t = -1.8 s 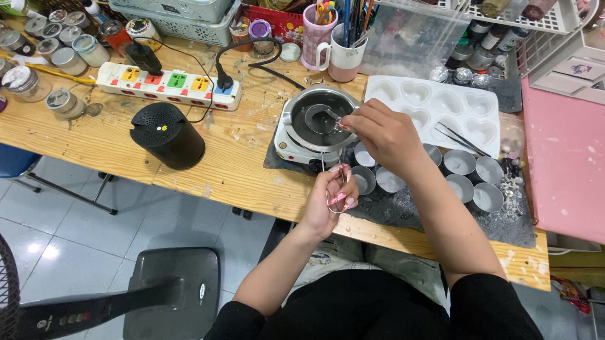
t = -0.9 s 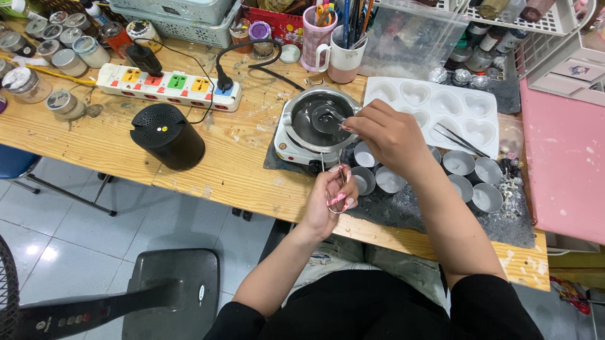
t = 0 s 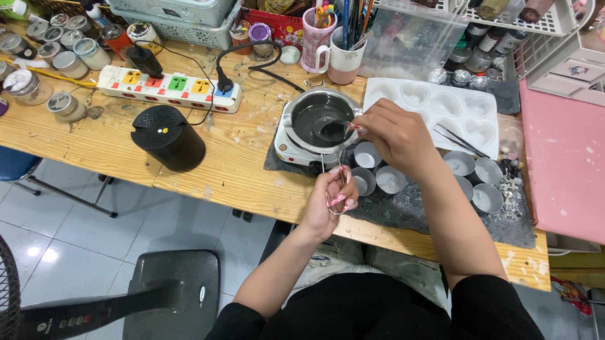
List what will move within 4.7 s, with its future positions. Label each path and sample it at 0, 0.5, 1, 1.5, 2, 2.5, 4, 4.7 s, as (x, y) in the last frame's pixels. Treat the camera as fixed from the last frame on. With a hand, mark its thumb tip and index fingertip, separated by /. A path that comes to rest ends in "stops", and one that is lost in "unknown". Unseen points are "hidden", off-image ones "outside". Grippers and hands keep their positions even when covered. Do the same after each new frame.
metal spoon: (345, 127) (326, 123) (342, 126) (333, 119) (343, 120) (348, 115) stops
small aluminium cup: (326, 130) (314, 127) (326, 135) (315, 120) (325, 122) (322, 130) stops
right hand: (361, 135)/(356, 124) (353, 133)/(344, 124) (362, 136)/(357, 123) (356, 131)/(348, 122) (358, 121)/(354, 116) (388, 90)/(374, 97) (373, 99)/(366, 104) (389, 87)/(377, 95)

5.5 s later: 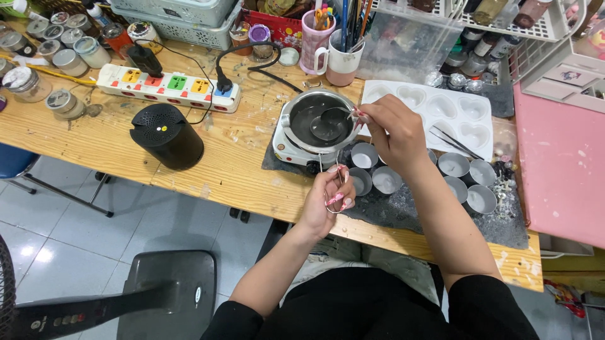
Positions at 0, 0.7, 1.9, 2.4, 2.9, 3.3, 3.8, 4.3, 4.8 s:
right hand: (364, 115)/(360, 109) (358, 107)/(352, 106) (373, 96)/(368, 100) (354, 121)/(352, 115) (381, 92)/(370, 101) (365, 106)/(359, 108) (379, 91)/(368, 101) (378, 95)/(370, 102) (359, 116)/(354, 115)

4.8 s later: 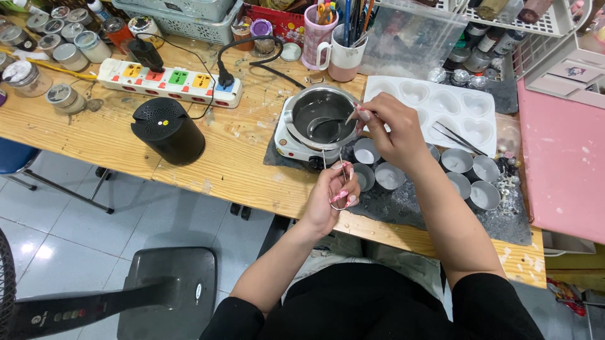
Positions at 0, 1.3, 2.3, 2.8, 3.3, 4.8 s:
metal spoon: (346, 120) (354, 112) (350, 115) (354, 113) (355, 97) (358, 118)
small aluminium cup: (322, 130) (323, 131) (328, 123) (321, 131) (329, 111) (322, 130)
right hand: (363, 112)/(358, 111) (394, 82)/(381, 95) (362, 107)/(360, 109) (390, 82)/(376, 97) (380, 94)/(373, 93) (440, 106)/(449, 96)

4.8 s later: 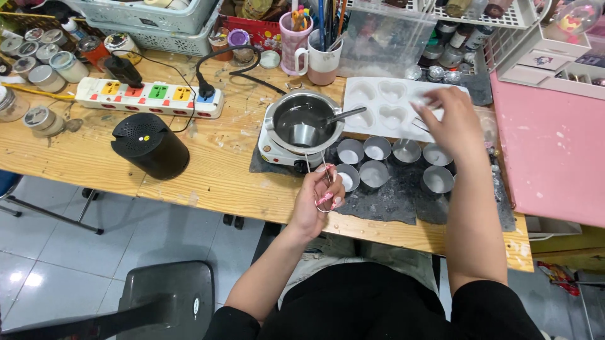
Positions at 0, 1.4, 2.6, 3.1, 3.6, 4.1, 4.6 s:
black tweezers: (424, 127) (363, 110) (327, 98) (329, 104) (301, 104) (312, 103) (304, 116)
right hand: (416, 103)/(424, 93) (361, 117)/(354, 92) (330, 108)/(321, 98) (331, 111)/(322, 104) (304, 114)/(296, 108) (312, 113)/(296, 92) (306, 123)/(305, 116)

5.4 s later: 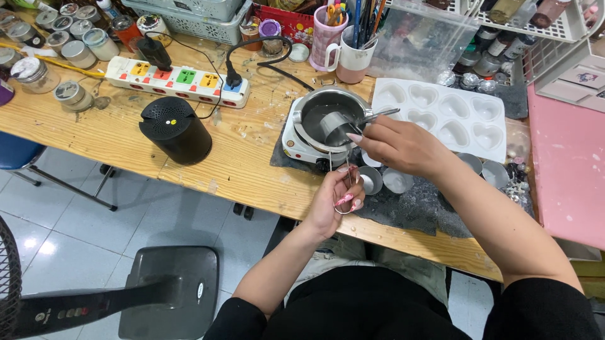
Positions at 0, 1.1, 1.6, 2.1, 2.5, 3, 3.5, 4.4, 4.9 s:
black tweezers: (359, 134) (380, 147) (397, 108) (393, 81) (419, 67) (488, 138) (484, 167) (515, 156) (517, 119)
small aluminium cup: (337, 127) (350, 129) (355, 124) (358, 98) (378, 85) (435, 151) (434, 184) stops
small aluminium cup: (470, 163) (470, 163) (470, 163) (470, 163) (470, 163) (470, 163) (470, 163) (470, 163) (448, 115)
right hand: (369, 150)/(352, 136) (383, 156)/(377, 159) (392, 105)/(405, 78) (388, 76)/(395, 49) (414, 65)/(424, 37) (484, 133)/(499, 112) (478, 166)/(489, 146) (506, 153)/(526, 136) (524, 113)/(541, 107)

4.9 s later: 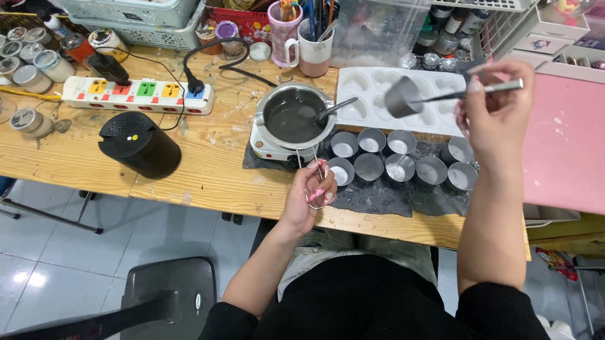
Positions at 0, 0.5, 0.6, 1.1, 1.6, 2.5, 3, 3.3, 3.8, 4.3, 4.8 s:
metal spoon: (334, 109) (334, 109) (334, 109) (334, 109) (334, 109) (317, 108) (317, 104) (323, 108) (325, 111) (315, 110) (326, 108)
black tweezers: (467, 93) (330, 92) (326, 92) (430, 105) (448, 117) (435, 128) stops
small aluminium cup: (404, 97) (297, 113) (296, 119) (285, 123) (285, 123) (285, 123) (282, 127) (281, 119) (295, 111) (290, 108) (283, 121)
right hand: (474, 87)/(490, 79) (326, 93)/(329, 73) (320, 98)/(323, 77) (416, 94)/(419, 79) (448, 119)/(455, 113) (330, 94)/(326, 94) (333, 93)/(330, 96) (341, 80)/(333, 96) (355, 73)/(344, 89) (340, 97)/(339, 95) (341, 85)/(335, 97)

